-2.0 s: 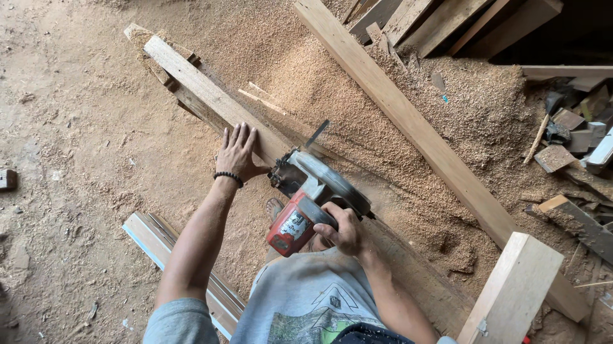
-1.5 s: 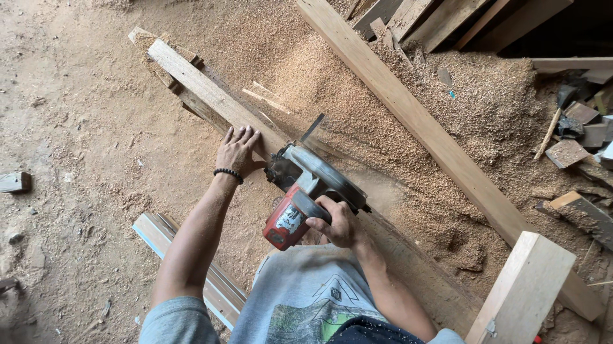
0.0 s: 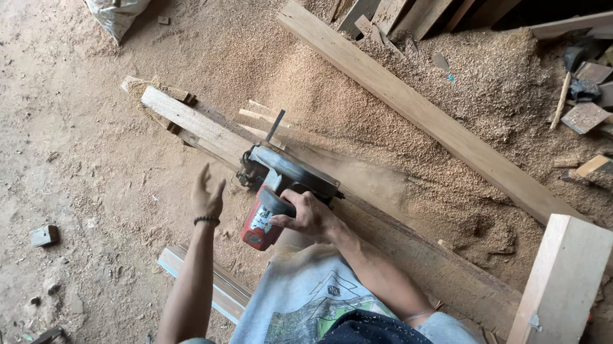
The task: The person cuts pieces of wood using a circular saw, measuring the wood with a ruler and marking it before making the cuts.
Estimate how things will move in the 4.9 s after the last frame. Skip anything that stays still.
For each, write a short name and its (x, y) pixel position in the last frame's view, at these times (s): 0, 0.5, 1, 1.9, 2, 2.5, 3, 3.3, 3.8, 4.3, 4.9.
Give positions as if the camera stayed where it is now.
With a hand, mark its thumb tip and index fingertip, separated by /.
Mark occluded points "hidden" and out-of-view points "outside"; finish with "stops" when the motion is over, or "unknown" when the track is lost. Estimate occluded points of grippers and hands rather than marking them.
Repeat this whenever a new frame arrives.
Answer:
red and grey circular saw: (279, 191) (263, 181) (251, 175) (231, 161) (229, 158) (213, 149) (197, 141) (186, 134) (174, 127) (165, 127) (153, 120)
left hand: (226, 183)/(208, 167) (238, 228)/(236, 222) (225, 218)/(222, 214) (204, 203)/(204, 204) (201, 201)/(202, 203) (185, 192)/(185, 195) (169, 185)/(171, 190) (157, 176)/(164, 184) (139, 170)/(153, 181) (128, 168)/(144, 179) (116, 164)/(132, 170)
right hand: (270, 224)/(282, 213) (255, 214)/(267, 205) (236, 206)/(251, 195) (220, 188)/(228, 179) (215, 186)/(225, 177) (202, 177)/(210, 170) (185, 168)/(193, 162) (171, 161)/(180, 156) (155, 152)/(161, 146) (142, 151)/(149, 145) (125, 142)/(135, 138)

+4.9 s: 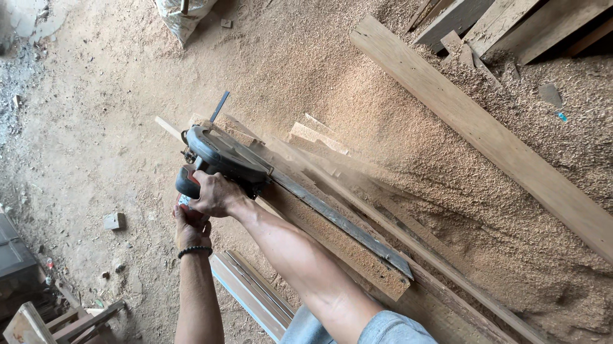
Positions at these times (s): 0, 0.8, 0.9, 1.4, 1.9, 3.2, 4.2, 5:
red and grey circular saw: (214, 167) (206, 158) (205, 156) (298, 195) outside outside outside outside
light brown wooden plank: (316, 227) (316, 227) (316, 227) (316, 227) (316, 227) (316, 227) (310, 196) (330, 215)
thin flat wood offcut: (330, 216) (330, 216) (330, 216) (330, 216) (330, 216) (330, 216) (306, 176) (289, 75)
left hand: (175, 207)/(189, 212) (172, 195)/(175, 198) (175, 196)/(177, 196) (260, 277)/(244, 213) outside outside (316, 209)/(265, 199) (308, 232)/(287, 218)
right hand: (186, 204)/(195, 193) (179, 191)/(184, 184) (184, 192)/(187, 185) (295, 263)/(305, 262) outside outside (380, 239)/(373, 231) (347, 285)/(366, 249)

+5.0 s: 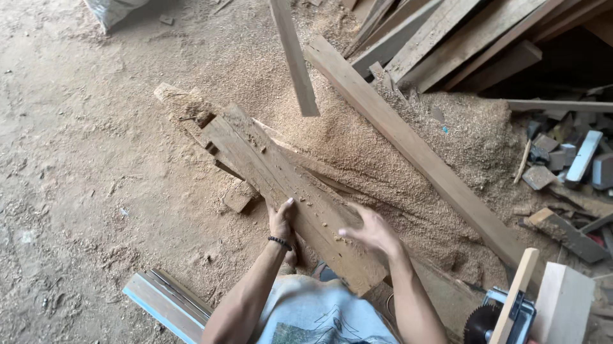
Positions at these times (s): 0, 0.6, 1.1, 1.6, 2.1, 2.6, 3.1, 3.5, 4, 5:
red and grey circular saw: (506, 317) (506, 317) (506, 317) (506, 317) (506, 317) (506, 317) (506, 317) (506, 317) (506, 317) outside
light brown wooden plank: (297, 201) (346, 194) (369, 182) (379, 158) stops
thick pale wooden plank: (563, 308) (563, 308) (563, 308) (563, 308) (563, 308) outside outside (436, 255) (329, 209) (306, 190)
thin flat wood offcut: (292, 53) (300, 69) stops
left hand: (296, 201)/(267, 195) (353, 180)/(337, 168) (353, 205)/(345, 194) (346, 206)/(342, 197) (350, 197)/(342, 189) (414, 256)/(416, 234) outside/(565, 328) (392, 231)/(408, 223) (348, 214)/(312, 209) outside
right hand: (339, 240)/(349, 211) (374, 266)/(385, 251) (392, 205)/(401, 216) (452, 169)/(458, 167) outside outside outside (495, 339)/(513, 302) (385, 259)/(396, 237) outside

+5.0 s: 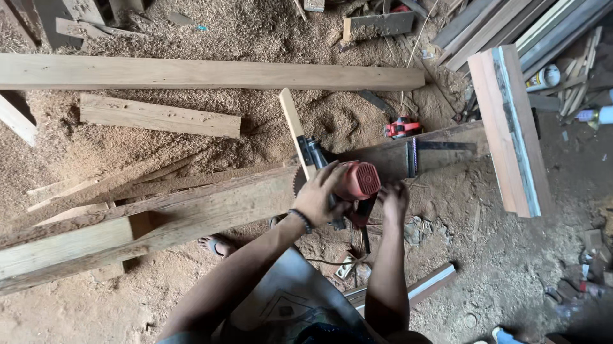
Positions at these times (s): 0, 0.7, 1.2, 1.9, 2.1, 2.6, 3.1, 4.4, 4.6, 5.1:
red and grey circular saw: (343, 186) (243, 191) (194, 234) (191, 222) (182, 225) (168, 227) (149, 232) (93, 258) (82, 258) (45, 273)
thick pale wooden plank: (67, 248) (67, 248) (67, 248) outside outside outside outside outside outside (71, 260)
left hand: (347, 213)/(348, 171) (266, 264)/(203, 245) (179, 303)/(186, 272) (140, 245)/(94, 234) (134, 247)/(97, 234) (118, 249)/(44, 249) (102, 253)/(49, 245) (50, 280)/outside (32, 280)/outside outside
right hand: (389, 182)/(398, 179) (277, 246)/(276, 229) (210, 261)/(226, 253) (210, 233)/(223, 235) (200, 237)/(214, 239) (180, 242)/(199, 243) (158, 251)/(186, 249) (91, 287)/(117, 277) (72, 294)/(101, 281) (25, 310)/(62, 294)

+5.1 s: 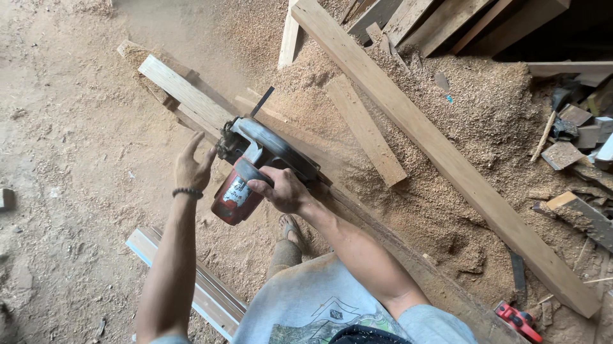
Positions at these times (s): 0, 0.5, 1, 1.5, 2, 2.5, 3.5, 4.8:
red and grey circular saw: (259, 167) (233, 144) (215, 129) (194, 115) (176, 103) (159, 92) (135, 71) (422, 216)
thick pale wooden plank: (203, 109) (203, 109) (203, 109) (203, 109) (203, 109) (203, 109) (203, 109) (283, 190)
left hand: (216, 154)/(206, 136) (244, 182)/(214, 153) (222, 170)/(191, 142) (194, 158)/(175, 133) (166, 140)/(158, 131) (140, 137)/(132, 124) (133, 114)/(119, 104) (305, 223)/(286, 186)
right hand: (251, 187)/(261, 193) (221, 164)/(235, 173) (193, 154)/(207, 157) (171, 145)/(181, 141) (148, 129)/(159, 129) (127, 112)/(137, 114) (88, 83)/(105, 85) (432, 275)/(432, 250)

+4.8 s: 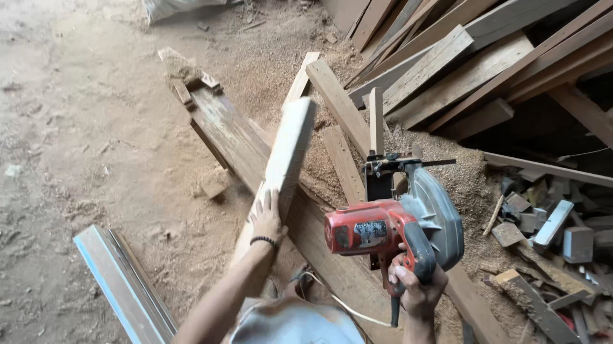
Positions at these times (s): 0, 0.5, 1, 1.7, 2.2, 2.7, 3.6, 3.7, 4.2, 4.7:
red and grey circular saw: (397, 222) (404, 231) (367, 185) (320, 206) (325, 233) (318, 240) (312, 237) stops
thick pale wooden plank: (276, 191) (291, 188) (276, 170) (240, 134) stops
left hand: (284, 234)/(275, 194) (280, 197)/(309, 172) (263, 176)/(280, 152) (258, 198)/(253, 180) (346, 294)/(337, 269) (337, 262)/(324, 243) (325, 268)/(338, 260) (325, 269)/(338, 260) (318, 266)/(332, 260) (313, 263)/(330, 258)
right hand: (400, 273)/(402, 254) (411, 283)/(409, 263) (365, 232)/(371, 219) (340, 249)/(338, 248) (344, 260)/(340, 263) (362, 271)/(349, 258) (341, 285)/(345, 284) (331, 270)/(340, 267) (331, 269)/(335, 269) (329, 269)/(335, 264)

